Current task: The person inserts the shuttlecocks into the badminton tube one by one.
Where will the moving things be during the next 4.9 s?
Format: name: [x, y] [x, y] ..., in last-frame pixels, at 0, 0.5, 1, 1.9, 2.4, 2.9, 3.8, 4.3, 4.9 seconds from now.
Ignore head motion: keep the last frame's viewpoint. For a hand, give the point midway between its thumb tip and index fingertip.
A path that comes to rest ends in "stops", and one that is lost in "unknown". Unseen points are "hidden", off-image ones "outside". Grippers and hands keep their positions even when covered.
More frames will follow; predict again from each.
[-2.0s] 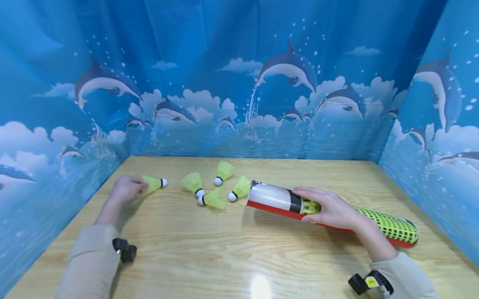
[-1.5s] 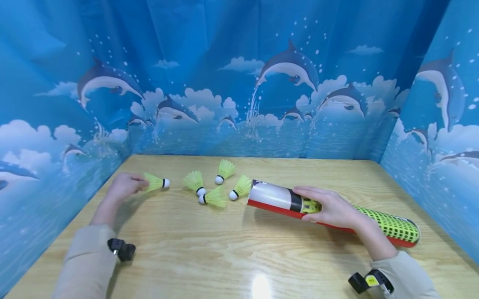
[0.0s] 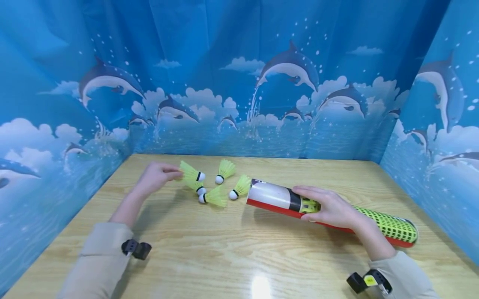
yellow shuttlecock: [191, 174] [208, 176] [222, 178] [242, 185] [244, 187] [246, 186] [249, 186] hidden hidden
left hand: [181, 172] [197, 174] [213, 178] [236, 188] [242, 189] [243, 191] [245, 190] [251, 191] [251, 191]

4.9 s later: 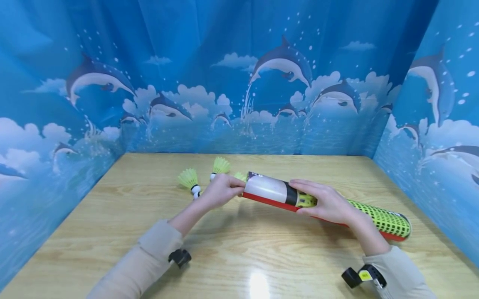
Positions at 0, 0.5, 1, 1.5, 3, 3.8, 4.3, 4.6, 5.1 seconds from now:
yellow shuttlecock: [190, 180] [190, 180] [190, 180] [190, 180] [190, 180] [180, 183] [174, 184] [175, 183] [193, 183]
left hand: [246, 189] [246, 192] [233, 187] [204, 175] [181, 175] [177, 178] [172, 177] [175, 175] [194, 176]

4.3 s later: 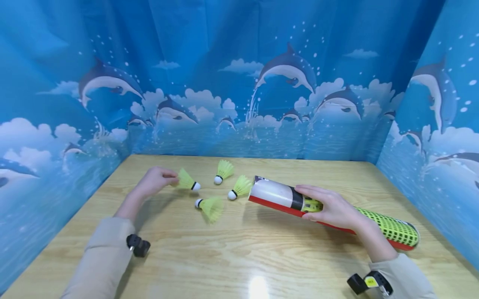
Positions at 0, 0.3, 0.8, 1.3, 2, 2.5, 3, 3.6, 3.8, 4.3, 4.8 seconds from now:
yellow shuttlecock: [187, 181] [190, 180] [209, 179] [228, 184] [242, 185] [243, 186] [245, 186] [247, 186] [248, 186] [248, 187] hidden
left hand: [178, 178] [181, 176] [200, 177] [217, 180] [234, 184] [239, 185] [242, 188] [242, 188] [242, 188] [245, 190] [249, 191]

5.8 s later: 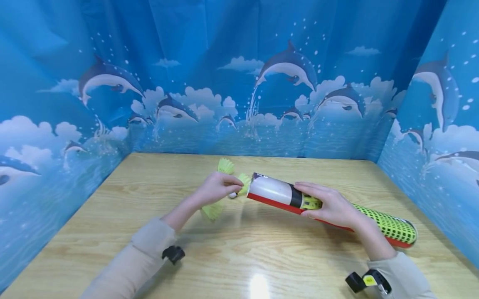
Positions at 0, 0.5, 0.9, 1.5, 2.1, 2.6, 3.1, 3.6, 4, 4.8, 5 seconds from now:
yellow shuttlecock: [212, 211] [212, 211] [212, 211] [212, 208] [212, 205] [220, 201] [224, 195] [232, 189] [239, 185] stops
left hand: [242, 189] [226, 194] [220, 196] [215, 197] [211, 194] [217, 191] [219, 186] [223, 181] [230, 181] [239, 180] [239, 180]

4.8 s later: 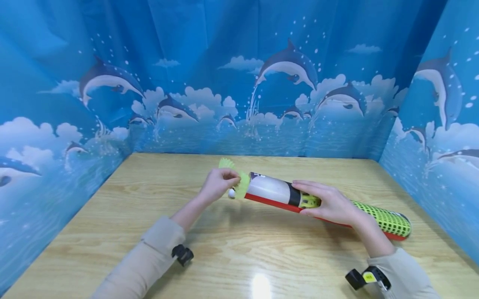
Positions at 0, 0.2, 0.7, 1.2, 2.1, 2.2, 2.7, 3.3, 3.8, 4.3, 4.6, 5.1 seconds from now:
left hand: [239, 180] [239, 179] [237, 180] [240, 180] [246, 181] [247, 181] [248, 178] [234, 172] [219, 160] [223, 158] [225, 159] [224, 163]

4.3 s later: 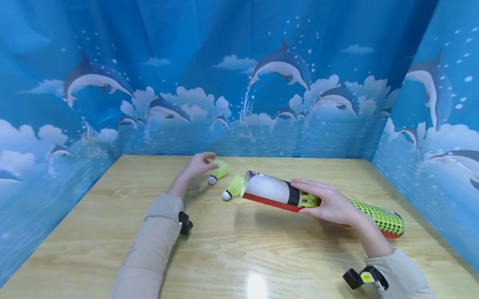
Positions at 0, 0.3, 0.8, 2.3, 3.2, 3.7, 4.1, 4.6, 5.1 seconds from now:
yellow shuttlecock: [219, 172] [219, 172] [218, 174] [203, 183] [200, 177] [209, 182] [216, 185] [218, 185] [220, 185]
left hand: [217, 160] [218, 160] [218, 165] [201, 179] [203, 173] [214, 175] [222, 177] [230, 181] [232, 181]

